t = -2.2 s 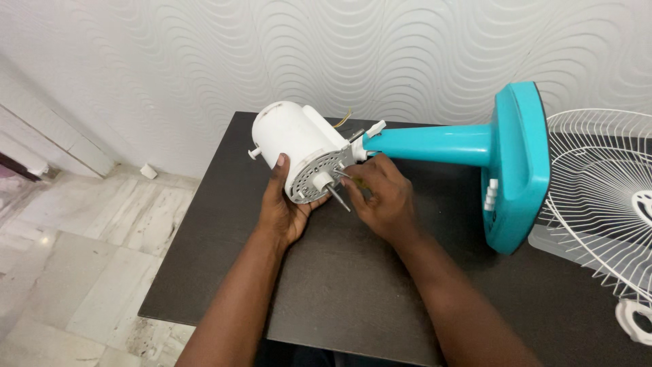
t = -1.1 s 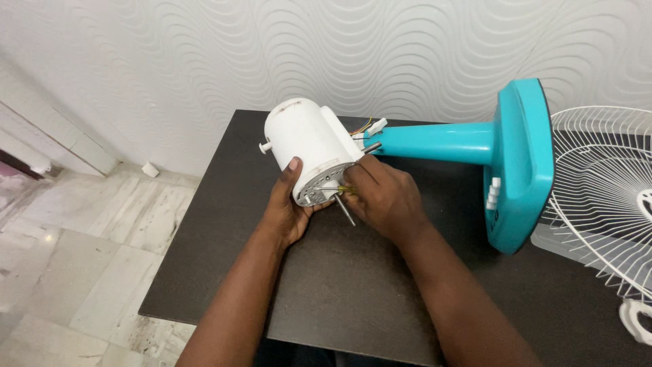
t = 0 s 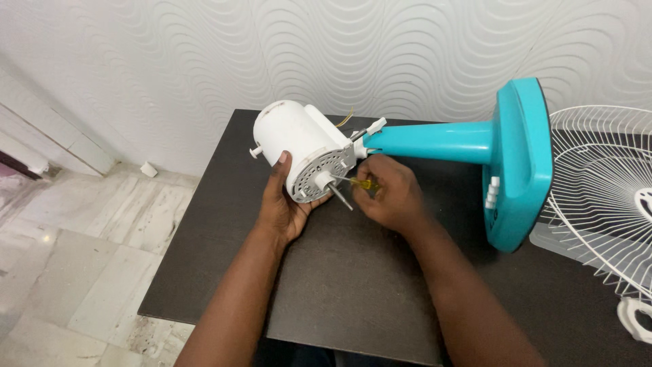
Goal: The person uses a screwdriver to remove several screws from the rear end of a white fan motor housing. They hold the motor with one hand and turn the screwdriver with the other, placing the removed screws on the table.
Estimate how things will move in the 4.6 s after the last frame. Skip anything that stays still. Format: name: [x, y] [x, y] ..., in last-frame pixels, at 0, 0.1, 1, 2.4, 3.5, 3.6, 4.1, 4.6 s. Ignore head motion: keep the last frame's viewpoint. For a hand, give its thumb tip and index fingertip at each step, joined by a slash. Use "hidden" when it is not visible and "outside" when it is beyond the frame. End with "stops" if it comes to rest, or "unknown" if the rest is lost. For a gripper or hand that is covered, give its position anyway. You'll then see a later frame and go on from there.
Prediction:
white fan motor housing: [303, 149] [297, 149] [294, 148] [293, 147] [288, 146] stops
yellow-handled screwdriver: [361, 183] [381, 171] [413, 152] [398, 207] [363, 215] [361, 209] [340, 190] [351, 186]
small silver screw: hidden [390, 231] [390, 231] [390, 231] [339, 235] [338, 231] [344, 230] [354, 228]
left hand: [281, 153]/[310, 152] [276, 152]/[308, 149] [278, 152]/[299, 153] [278, 153]/[297, 153] [262, 149]/[296, 148] stops
right hand: [354, 185]/[362, 179] [362, 167]/[375, 169] [399, 143]/[399, 165] [390, 186]/[402, 206] [345, 239]/[354, 231] [342, 231]/[353, 226] [342, 203]/[344, 190] [341, 189]/[345, 176]

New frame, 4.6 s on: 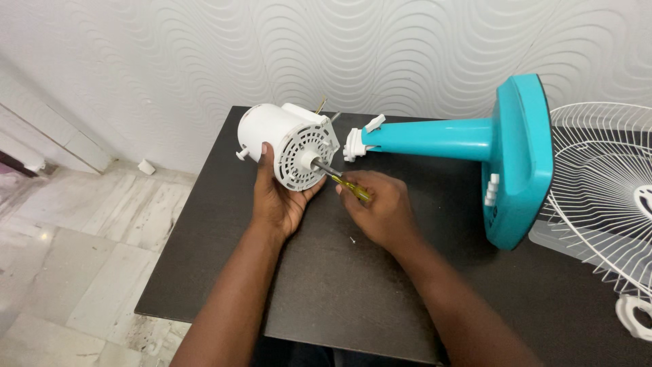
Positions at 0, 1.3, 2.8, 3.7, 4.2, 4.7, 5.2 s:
yellow-handled screwdriver: [349, 186] [345, 183] [339, 186] [342, 182] [344, 185] [337, 181] [345, 182]
left hand: [260, 146]/[295, 142] [276, 149]/[301, 146] [275, 148]/[297, 148] [268, 147]/[298, 144] stops
right hand: [339, 188]/[343, 175] [342, 187]/[348, 188] [336, 193]/[351, 205] [341, 186]/[350, 193] [336, 185]/[348, 184] [336, 188]/[340, 179] [336, 180]/[345, 160]

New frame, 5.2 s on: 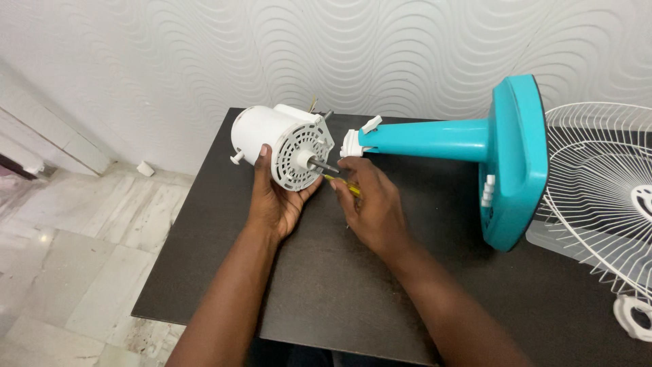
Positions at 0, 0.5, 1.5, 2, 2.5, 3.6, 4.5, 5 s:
left hand: [259, 147]/[294, 144] [261, 148]/[295, 144] [260, 148]/[294, 146] [259, 148]/[295, 145] [260, 148]/[294, 146] [265, 150]/[296, 146] [274, 151]/[295, 152] [272, 154]/[295, 150]
right hand: [332, 182]/[341, 162] [331, 186]/[345, 155] [334, 186]/[339, 150] [331, 188]/[339, 152] [338, 195]/[333, 152] [334, 195]/[341, 154] [341, 192]/[343, 161] [342, 194]/[345, 167]

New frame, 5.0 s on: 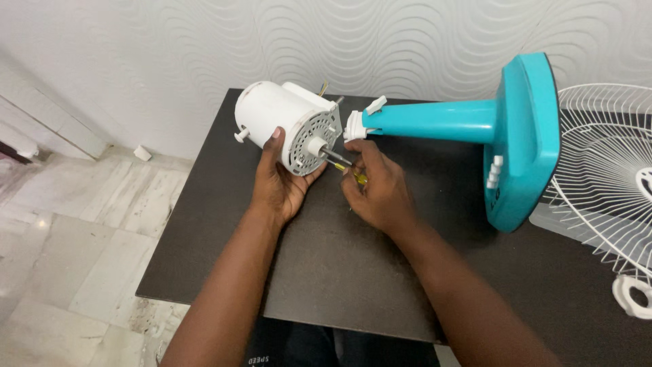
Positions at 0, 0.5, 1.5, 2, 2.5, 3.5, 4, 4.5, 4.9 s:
white fan motor housing: [286, 125] [286, 126] [286, 126] [298, 128] stops
yellow-handled screwdriver: [346, 170] [346, 171] [349, 170] [349, 156] stops
left hand: [275, 131]/[298, 128] [276, 132]/[300, 133] [265, 127]/[298, 124] [271, 130]/[312, 127] [279, 129]/[316, 130] stops
right hand: [346, 174]/[350, 146] [345, 178]/[348, 142] [349, 177]/[348, 150] [330, 162]/[337, 156] stops

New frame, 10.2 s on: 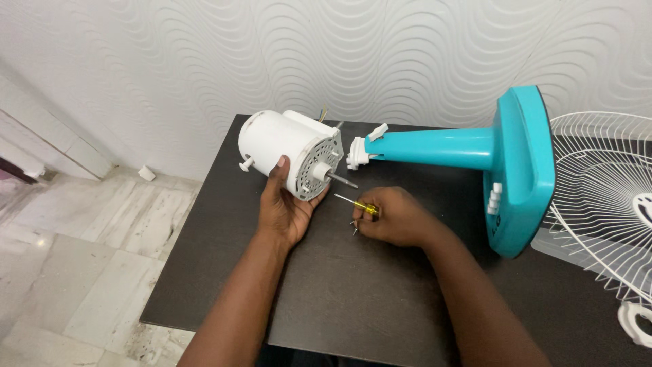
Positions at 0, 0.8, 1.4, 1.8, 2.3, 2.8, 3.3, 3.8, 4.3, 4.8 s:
white fan motor housing: [289, 152] [279, 150] [294, 154] [302, 154] [305, 154] [299, 158] [292, 152] stops
yellow-handled screwdriver: [362, 206] [367, 193] [348, 190] [356, 189] [362, 186] [355, 192] stops
left hand: [280, 160]/[301, 154] [271, 155]/[291, 150] [267, 152]/[310, 152] [278, 154]/[312, 155] [289, 162]/[289, 182] [289, 163]/[264, 139] [255, 167]/[242, 136] [257, 168]/[244, 136] stops
right hand: [360, 228]/[361, 221] [364, 205]/[364, 195] [330, 192]/[325, 181] [338, 184]/[335, 186] [345, 181]/[343, 182] [336, 194]/[339, 188] [331, 194]/[340, 180] [351, 195]/[347, 174] [348, 195]/[346, 178] [345, 191]/[349, 180]

